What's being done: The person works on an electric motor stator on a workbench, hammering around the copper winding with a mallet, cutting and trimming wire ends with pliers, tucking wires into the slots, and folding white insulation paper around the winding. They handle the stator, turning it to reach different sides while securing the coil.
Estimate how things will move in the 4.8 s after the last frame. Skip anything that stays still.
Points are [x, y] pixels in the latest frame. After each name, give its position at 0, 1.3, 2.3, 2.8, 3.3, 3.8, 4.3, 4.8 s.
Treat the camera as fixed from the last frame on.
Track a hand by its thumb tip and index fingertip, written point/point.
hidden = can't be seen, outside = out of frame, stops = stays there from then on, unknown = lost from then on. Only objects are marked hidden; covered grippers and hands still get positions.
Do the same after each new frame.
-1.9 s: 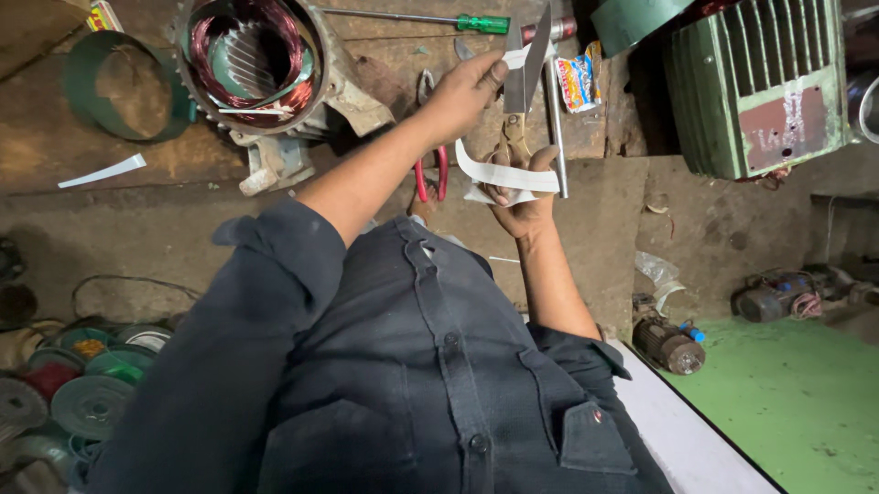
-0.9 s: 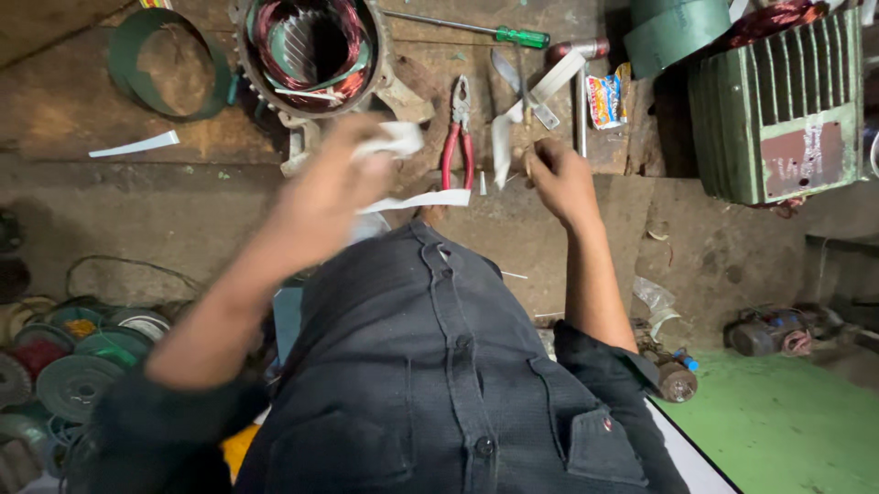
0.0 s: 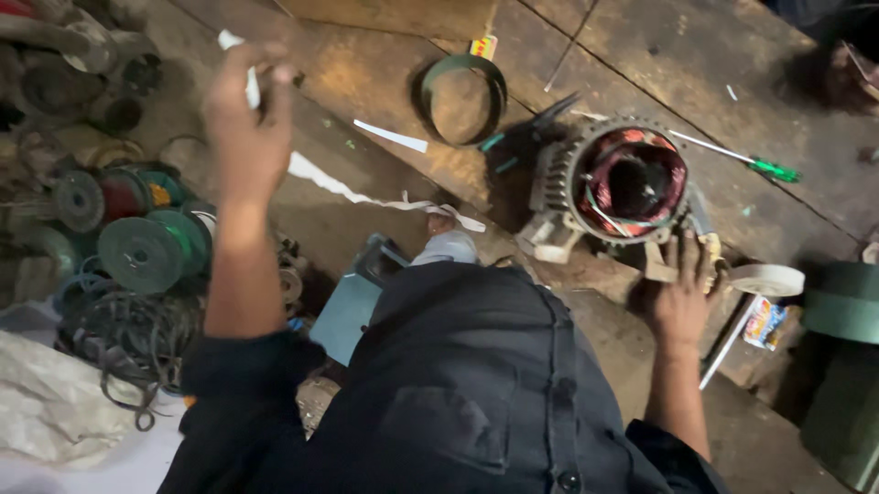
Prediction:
long white cloth tape strip: [313, 176] [298, 68] [257, 5] [621, 298] [641, 353] [661, 343] [625, 348] [691, 315]
short piece of copper wire: hidden hidden hidden [656, 302] [641, 382] [641, 382] [639, 374] [656, 339]
left hand: [281, 72]/[276, 54] outside outside [613, 337]/[614, 328] [638, 400]/[640, 378] [674, 378]/[666, 372] [673, 367]/[656, 351] [664, 309]/[664, 315]
right hand: [659, 273]/[669, 235] [618, 342]/[633, 335] [659, 339]/[664, 334] [661, 302]/[665, 282] [661, 374]/[665, 360] [632, 390]/[619, 390] [625, 392]/[624, 409] [607, 393]/[603, 403]

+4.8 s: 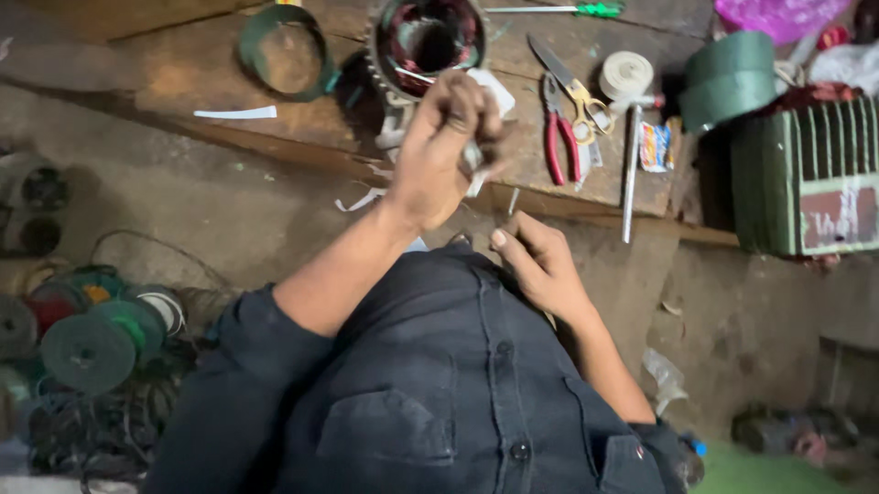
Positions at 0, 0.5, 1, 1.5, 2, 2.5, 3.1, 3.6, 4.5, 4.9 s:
red-handled pliers: [556, 121] [555, 119] [571, 181] [552, 211] [549, 216] [545, 221] [559, 156] stops
long white cloth tape strip: [492, 96] [468, 156] [491, 132] [498, 126] [491, 130] [494, 136] [478, 151] [464, 146] [504, 185] [521, 188]
short piece of copper wire: [478, 137] [509, 146] [522, 149] [533, 160] [529, 163] [526, 170] [519, 166] [521, 172] [498, 185] [533, 188]
left hand: [465, 100]/[474, 111] [499, 154]/[492, 140] [514, 157]/[506, 141] [526, 166]/[519, 156] [521, 171]/[513, 155] [520, 175]/[510, 166] [502, 146]/[511, 143] [503, 139]/[504, 128] [527, 216]/[521, 203] [528, 199]/[537, 174]
right hand: [499, 236]/[505, 251] [542, 144]/[567, 126] [566, 241]/[556, 184] [534, 270]/[537, 224] [537, 269]/[543, 245] [538, 269]/[543, 254] [557, 182]/[562, 177] [541, 214]/[542, 210] [540, 219]/[548, 219] [556, 208]/[557, 205]

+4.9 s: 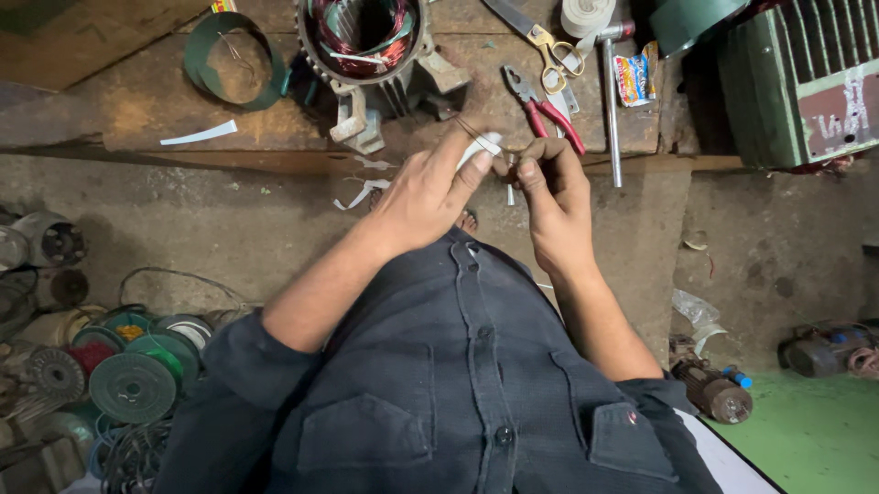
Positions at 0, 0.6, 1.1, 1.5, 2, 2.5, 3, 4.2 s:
long white cloth tape strip: [479, 147] [508, 150] [485, 179] [475, 227] [504, 203] [554, 152] [488, 82] outside
short piece of copper wire: [494, 144] [499, 133] [503, 164] [537, 160] [505, 171] [455, 185] [263, 102] [338, 56]
left hand: [487, 156]/[493, 128] [495, 166]/[487, 162] [470, 142]/[481, 149] [491, 183]/[488, 184] [480, 161]/[475, 151] [442, 182]/[444, 167] [260, 66]/[253, 81] [343, 65]/[329, 41]
right hand: [524, 160]/[527, 158] [510, 164]/[517, 154] [522, 170]/[529, 164] [505, 194]/[512, 150] [514, 224]/[537, 152] [479, 183]/[450, 128] [573, 79]/[571, 72] [361, 10]/outside

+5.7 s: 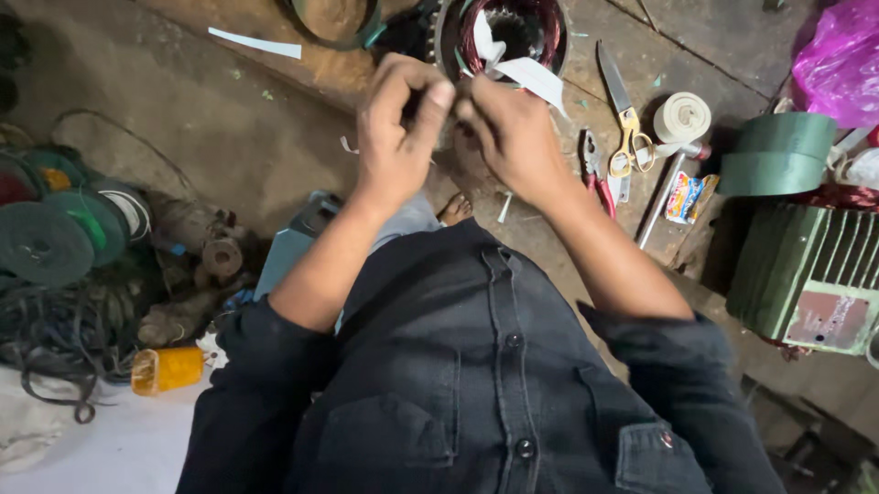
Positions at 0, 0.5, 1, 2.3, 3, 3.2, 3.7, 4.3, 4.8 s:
long white cloth tape strip: [522, 71] [258, 106] [299, 155] [328, 43] [270, 53] [399, 85] [442, 97] [462, 97] [493, 118]
motor stator with copper winding: [505, 38] [505, 38] [473, 47] [497, 35] stops
left hand: [432, 82]/[430, 83] outside/[68, 108] [159, 74]/[90, 30] [247, 21]/outside [87, 59]/[31, 36] [373, 100]/[354, 65] [443, 113]/[428, 95] [480, 51]/[473, 41] [463, 71]/[461, 36]
right hand: [459, 111]/[462, 95] [504, 205]/[478, 156] outside [578, 164]/[570, 146] [503, 84]/[490, 99] [502, 75]/[513, 72] [479, 87]/[489, 72] [507, 123]/[492, 96] [527, 128]/[539, 111]

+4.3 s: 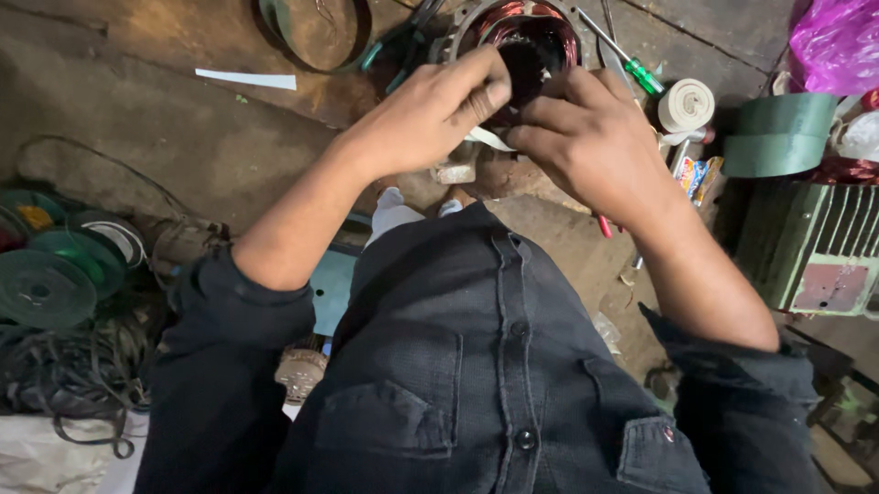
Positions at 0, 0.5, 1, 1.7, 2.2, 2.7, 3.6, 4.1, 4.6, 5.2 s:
long white cloth tape strip: [489, 139] [525, 162] [515, 217] [496, 160] [514, 146] [499, 133] [475, 134] [476, 137] [503, 145] [472, 183]
red-headed mallet with steel handle: [677, 165] [677, 165] [677, 165] [677, 165] [659, 193] [818, 164] [611, 134] [684, 157] [613, 134] [613, 134]
motor stator with copper winding: [519, 58] [519, 58] [519, 58] [519, 58] [519, 58] [519, 58] [511, 81] stops
left hand: [506, 96]/[496, 84] [489, 115]/[490, 89] [459, 135]/[469, 103] [473, 97]/[447, 112] [485, 114]/[458, 101] [492, 119]/[465, 84] [465, 125]/[461, 119] [466, 114]/[466, 109] [495, 202]/[483, 174] [499, 243]/[488, 226]
right hand: [535, 158]/[520, 136] [557, 166]/[571, 154] [553, 232]/[554, 226] [565, 226]/[563, 210] [656, 191]/[687, 170] [770, 200]/[794, 156] [602, 134]/[603, 89] [666, 173]/[685, 119] [572, 176]/[569, 149] [636, 291]/[578, 261]

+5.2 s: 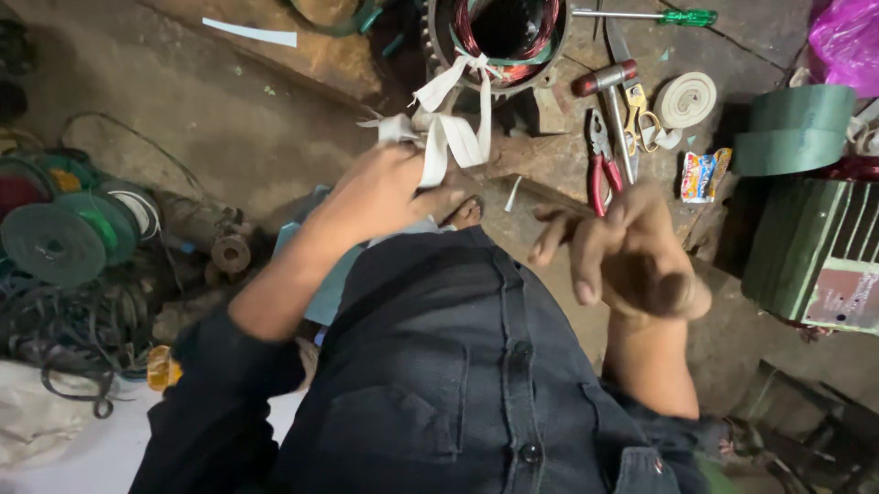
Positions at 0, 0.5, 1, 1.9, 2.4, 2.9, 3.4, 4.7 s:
long white cloth tape strip: [446, 134] [574, 286] [516, 249] [487, 85] [475, 72] [458, 77] [455, 74] [447, 76]
short piece of copper wire: hidden hidden hidden [544, 110] [499, 94] [531, 55] [520, 33] [521, 27]
left hand: [471, 201]/[462, 184] [399, 213]/[412, 196] [340, 142]/[336, 125] [485, 119]/[482, 123] [481, 102]/[473, 111] [455, 118]/[462, 99] [454, 114]/[461, 92] [448, 122]/[456, 100]

